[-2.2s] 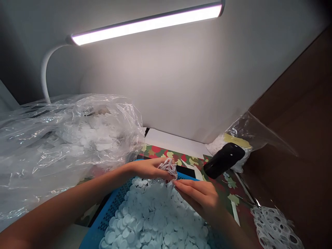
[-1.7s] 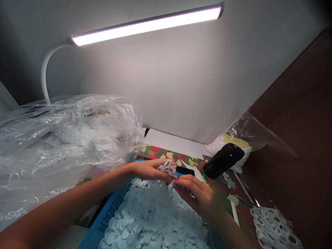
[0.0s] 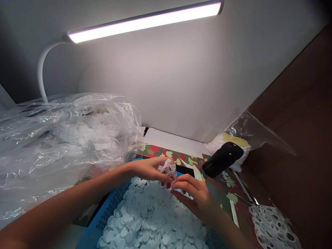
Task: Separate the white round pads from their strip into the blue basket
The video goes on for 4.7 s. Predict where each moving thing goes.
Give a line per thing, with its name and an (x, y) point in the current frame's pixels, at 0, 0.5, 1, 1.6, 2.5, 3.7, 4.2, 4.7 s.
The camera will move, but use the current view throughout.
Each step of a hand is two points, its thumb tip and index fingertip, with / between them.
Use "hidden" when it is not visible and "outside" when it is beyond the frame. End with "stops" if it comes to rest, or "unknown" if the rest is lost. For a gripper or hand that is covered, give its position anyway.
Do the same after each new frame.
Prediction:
white perforated pad strip: (169, 171) (168, 172) (169, 170) (166, 170) (166, 176) (167, 172) (164, 176) (169, 177)
left hand: (174, 183)/(171, 179) (173, 182)/(171, 177) (167, 174)/(169, 174) (168, 175)/(166, 175) (168, 181)/(167, 178) (163, 177)/(165, 172) (175, 162)/(163, 159) (176, 176)/(170, 177)
right hand: (176, 193)/(173, 190) (176, 194)/(174, 194) (178, 212)/(176, 210) (178, 188)/(176, 185) (178, 193)/(171, 193) (179, 190)/(184, 191) (184, 187)/(183, 188) (187, 180)/(185, 181)

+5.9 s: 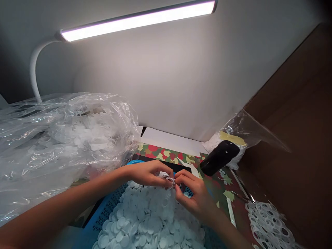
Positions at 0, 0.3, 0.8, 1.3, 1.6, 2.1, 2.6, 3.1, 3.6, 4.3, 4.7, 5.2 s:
white perforated pad strip: (167, 179) (167, 186) (166, 181) (167, 180) (168, 179) (168, 182) (170, 180) (168, 183) (167, 192) (168, 181) (167, 176) (165, 177)
left hand: (172, 186)/(171, 190) (165, 181)/(163, 185) (165, 176)/(158, 175) (170, 179)/(164, 182) (168, 180)/(162, 181) (168, 183)/(164, 185) (173, 181)/(171, 180) (175, 193)/(171, 188) (173, 190)/(168, 192) (174, 178)/(169, 175) (174, 188)/(166, 175) (169, 177)/(162, 174)
right hand: (178, 188)/(177, 192) (186, 191)/(191, 195) (177, 188)/(183, 192) (175, 187)/(179, 195) (177, 187)/(179, 202) (174, 188)/(176, 196) (176, 186)/(177, 194) (176, 191)/(176, 197) (185, 199)/(190, 201) (178, 186)/(179, 192) (175, 187)/(175, 191) (184, 201)/(191, 204)

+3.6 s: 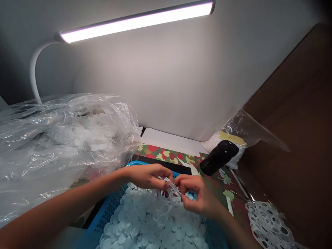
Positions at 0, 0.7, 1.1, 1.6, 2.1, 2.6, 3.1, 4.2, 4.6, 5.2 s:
white perforated pad strip: (167, 192) (168, 181) (167, 176) (165, 177) (167, 173) (168, 173) (169, 178) (169, 178) (172, 173) (170, 173)
left hand: (173, 190)/(168, 191) (174, 178)/(169, 175) (173, 188)/(166, 175) (169, 177)/(162, 174) (174, 172)/(165, 169) (173, 187)/(173, 170) (173, 188)/(173, 171) (172, 184)/(171, 172) (175, 178)/(171, 169) (174, 183)/(171, 168)
right hand: (184, 199)/(190, 201) (178, 186)/(179, 191) (175, 187)/(175, 191) (183, 201)/(190, 203) (172, 194)/(178, 193) (175, 185)/(178, 186) (173, 188)/(177, 195) (173, 204)/(176, 194) (179, 182)/(183, 188) (179, 180)/(186, 180)

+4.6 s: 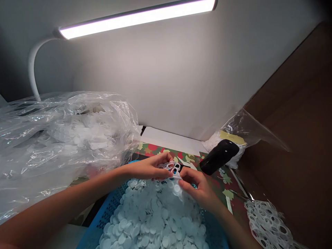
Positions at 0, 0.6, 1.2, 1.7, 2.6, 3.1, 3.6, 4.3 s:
white perforated pad strip: (172, 172) (170, 172) (168, 173) (169, 177) (169, 179) (166, 175) (168, 181) (166, 197)
left hand: (174, 176)/(171, 168) (174, 182)/(171, 167) (174, 187)/(172, 171) (174, 185)/(171, 174) (173, 186)/(169, 180) (167, 174)/(165, 166) (165, 188)/(168, 175) (166, 194)/(154, 187)
right hand: (179, 181)/(182, 186) (179, 179)/(185, 179) (172, 190)/(174, 195) (179, 194)/(183, 200) (175, 187)/(177, 198) (173, 205)/(181, 208) (171, 192)/(163, 194) (180, 220)/(191, 226)

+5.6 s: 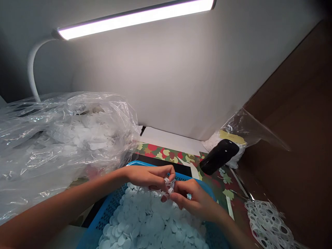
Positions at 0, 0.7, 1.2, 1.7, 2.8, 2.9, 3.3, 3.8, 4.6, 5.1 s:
white perforated pad strip: (169, 185) (169, 183) (169, 189) (173, 190) (166, 180) (167, 180) (169, 185) (167, 177) (168, 184) (165, 179)
left hand: (170, 191)/(170, 183) (174, 189)/(170, 183) (174, 198)/(169, 188) (177, 190)/(169, 199) (175, 191)/(170, 193) (175, 193)/(171, 195) (169, 183)/(164, 190) (171, 184)/(165, 181) (167, 190)/(165, 184) (169, 190)/(165, 181)
right hand: (171, 194)/(176, 207) (173, 187)/(175, 200) (174, 198)/(180, 212) (181, 197)/(188, 211) (173, 194)/(176, 207) (174, 194)/(175, 206) (182, 202)/(187, 212) (173, 198)/(191, 203) (181, 207)/(187, 215) (172, 197)/(188, 207)

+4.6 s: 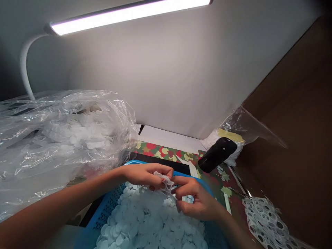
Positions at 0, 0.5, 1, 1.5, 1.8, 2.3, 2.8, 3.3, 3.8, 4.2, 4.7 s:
white perforated pad strip: (165, 183) (163, 178) (163, 182) (164, 183) (165, 185) (162, 185) (154, 178) (164, 177) (169, 174) (167, 171) (166, 173)
left hand: (164, 188)/(163, 182) (167, 188)/(162, 180) (168, 194)/(164, 185) (172, 196)/(166, 186) (172, 192)/(166, 184) (168, 183)/(161, 172) (170, 162)/(161, 159) (174, 167)/(168, 166) (174, 181)/(170, 163) (173, 180)/(170, 163) (174, 183)/(171, 169)
right hand: (179, 205)/(185, 212) (170, 195)/(186, 205) (170, 187)/(173, 200) (172, 190)/(170, 202) (172, 193)/(174, 205) (185, 211)/(195, 218) (175, 212)/(182, 216) (171, 187)/(173, 178) (181, 179)/(184, 183) (182, 176)/(187, 178) (173, 185)/(174, 191)

